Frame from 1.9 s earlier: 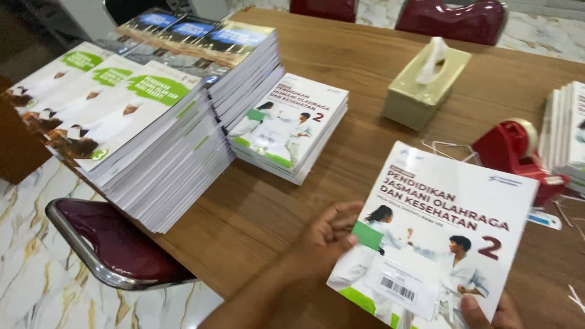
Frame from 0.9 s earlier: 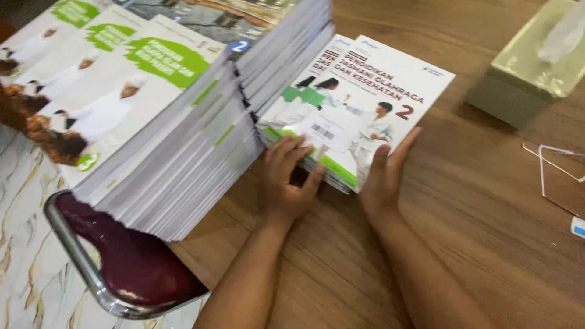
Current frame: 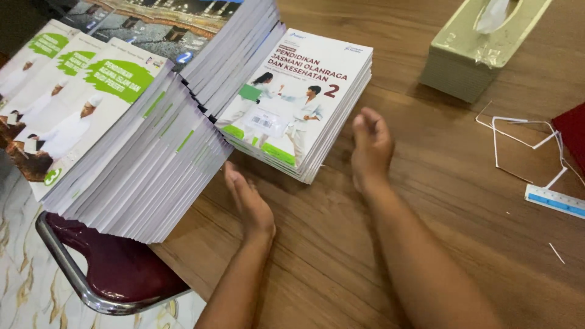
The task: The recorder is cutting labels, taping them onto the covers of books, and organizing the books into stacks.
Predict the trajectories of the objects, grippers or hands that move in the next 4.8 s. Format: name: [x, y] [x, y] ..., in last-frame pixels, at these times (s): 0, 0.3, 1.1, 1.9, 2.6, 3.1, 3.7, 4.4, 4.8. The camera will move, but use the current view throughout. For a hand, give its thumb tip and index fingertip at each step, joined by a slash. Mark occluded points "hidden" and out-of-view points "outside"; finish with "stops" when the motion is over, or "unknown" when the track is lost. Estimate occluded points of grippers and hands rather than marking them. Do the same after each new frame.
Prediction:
left hand: [230, 171]/[229, 163] [302, 173]/[284, 150] [308, 170]/[301, 158] [311, 177]/[303, 160] [361, 204]/[363, 188] outside outside [534, 222]/outside outside/[442, 310]
right hand: [358, 122]/[362, 111] [354, 125]/[350, 115] [344, 132]/[340, 124] [393, 197]/[392, 188] outside outside outside outside outside

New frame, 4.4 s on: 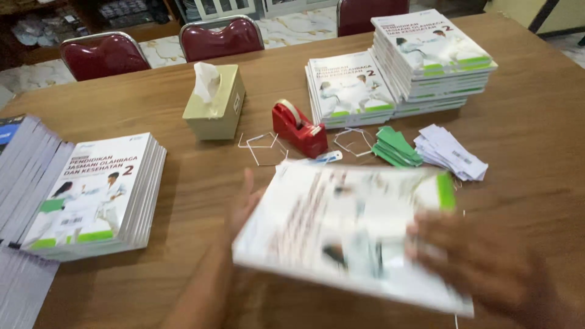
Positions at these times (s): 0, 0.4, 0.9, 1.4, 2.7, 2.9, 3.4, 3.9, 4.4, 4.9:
white karate-cover textbook without barcode: [352, 228] [330, 313] [324, 295] [337, 243] [324, 239] stops
green paper label strip: hidden hidden hidden hidden hidden hidden [398, 127] [352, 133] [316, 190] [301, 193]
black-handled scissors: [454, 223] [454, 223] [454, 223] [454, 223] [454, 223] [456, 216] [465, 208] [448, 170] [365, 220] [386, 214]
left hand: [251, 181]/[292, 180] [265, 305]/[261, 270] outside/[325, 297] [351, 260]/[332, 225] [385, 138]/[370, 126] [384, 143]/[378, 137] [383, 126]/[382, 128] [337, 123]/[335, 118] [313, 177]/[305, 157] [300, 174]/[301, 148]
right hand: [426, 267]/[410, 251] outside/[383, 321] outside/[359, 311] [382, 254]/[386, 226] [458, 204]/[463, 203] [449, 216]/[459, 218] [456, 208]/[463, 212] [443, 188]/[445, 187] [363, 232]/[376, 228] [399, 234]/[396, 225]

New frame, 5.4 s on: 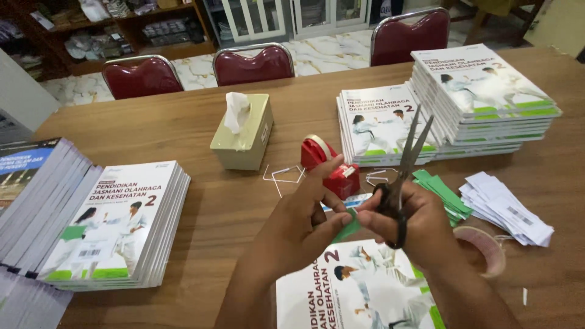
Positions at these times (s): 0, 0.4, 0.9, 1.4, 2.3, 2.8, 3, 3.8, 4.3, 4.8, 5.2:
green paper label strip: [346, 226] [352, 203] [348, 194] [301, 180] [319, 188] [318, 188] [318, 187] [319, 188] [319, 186] [312, 187] [336, 209]
black-handled scissors: [400, 178] [448, 175] [464, 171] [364, 211] [360, 206] [359, 205] [360, 205] [362, 205] [366, 203] [340, 240] [350, 234]
left hand: [345, 224]/[341, 159] [343, 213]/[325, 139] [378, 205]/[377, 193] [333, 181]/[332, 175] [350, 192]/[348, 185] [349, 195]/[346, 187] [350, 195]/[347, 187] [353, 196]/[348, 185] [350, 195]/[347, 184] [343, 193]/[345, 188] [360, 222]/[358, 213]
right hand: [366, 220]/[375, 209] [394, 202]/[404, 195] [395, 199]/[407, 189] [348, 237]/[342, 210] [345, 244]/[342, 229] [347, 247]/[344, 234] [346, 248]/[342, 232] [342, 243]/[349, 242] [347, 236]/[351, 235] [339, 254]/[346, 215] [349, 241]/[346, 222]

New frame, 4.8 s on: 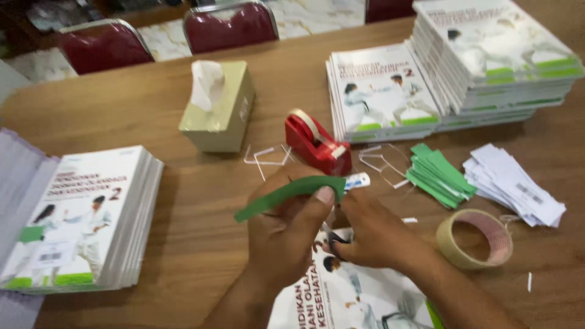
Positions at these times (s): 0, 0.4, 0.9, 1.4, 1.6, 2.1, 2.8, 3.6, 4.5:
white karate-cover textbook without barcode: [352, 294] [352, 294] [352, 294] [352, 294] [352, 294] [352, 294] [352, 294] [302, 309] [295, 273]
green paper label strip: [291, 192] [320, 216] [350, 315] [363, 321] [364, 320] [363, 320] [364, 323] [316, 306] [318, 318]
black-handled scissors: [331, 234] [342, 227] [272, 199] stops
small blue and white ruler: [352, 183] [352, 183] [352, 183] [334, 204] [331, 201] [339, 220] [389, 230] [386, 300] outside
left hand: [327, 198]/[330, 192] [349, 230]/[346, 220] outside/[334, 320] outside/[362, 304] outside/[360, 304] outside/[359, 303] outside/[361, 304] outside/[314, 297] outside/[320, 306]
right hand: [330, 250]/[336, 207] [341, 234]/[336, 214] [357, 203]/[364, 199] [360, 207]/[371, 203] [360, 206]/[363, 193] [371, 221]/[371, 206] [393, 182]/[395, 164] [424, 293]/[404, 253] [408, 322]/[388, 284]

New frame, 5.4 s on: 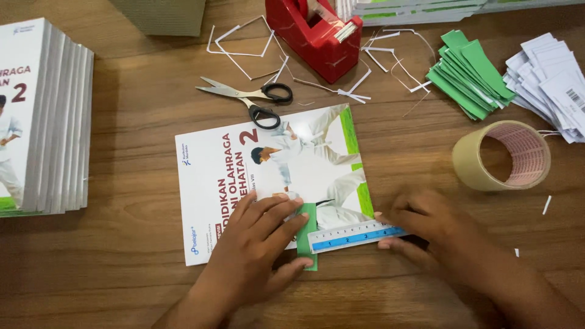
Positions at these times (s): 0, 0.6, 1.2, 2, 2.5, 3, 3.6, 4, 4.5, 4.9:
green paper label strip: [307, 237] [309, 239] [308, 239] [309, 240] [309, 239] [309, 240] [308, 240] [307, 241] [305, 246] [306, 251]
small blue and white ruler: [361, 235] [361, 235] [363, 234] [363, 235] [364, 235] [363, 236] [363, 236] [371, 236] [405, 220] [372, 228]
right hand: [386, 247]/[377, 221] [384, 246]/[379, 222] [388, 246]/[380, 220] [390, 248]/[381, 221] [391, 248]/[382, 222] [390, 248]/[382, 222] [391, 250]/[381, 223] [394, 253]/[388, 224] [439, 235]/[436, 201] [377, 209]/[381, 152]

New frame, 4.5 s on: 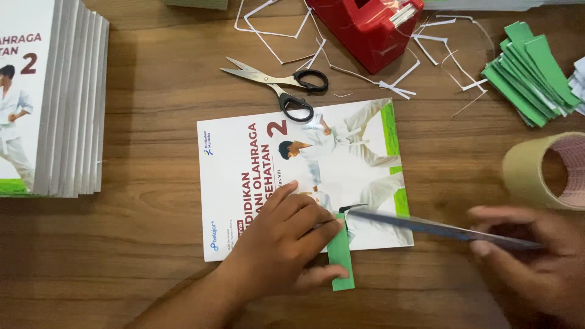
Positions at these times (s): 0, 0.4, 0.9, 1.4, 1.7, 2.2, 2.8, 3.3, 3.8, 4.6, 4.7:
small blue and white ruler: [443, 229] [413, 238] [368, 206] [359, 188] [358, 187] [357, 188] [358, 187] [358, 187] [358, 172] [355, 166] [355, 166]
left hand: [348, 270]/[341, 226] [348, 275]/[341, 231] [350, 267]/[344, 226] [351, 260]/[343, 222] [351, 257]/[343, 220] [351, 258]/[343, 222] [351, 259]/[344, 221] [351, 257]/[345, 222] [354, 266]/[347, 221] [340, 262]/[340, 231] [330, 239]/[339, 228]
right hand: [482, 250]/[484, 214] [421, 218]/[433, 155] [381, 238]/[363, 199] [366, 245]/[356, 198] [368, 246]/[356, 198] [367, 247]/[357, 200] [368, 247]/[357, 200] [367, 247]/[356, 201] [375, 225]/[358, 181] outside/[400, 9] outside/[401, 10]

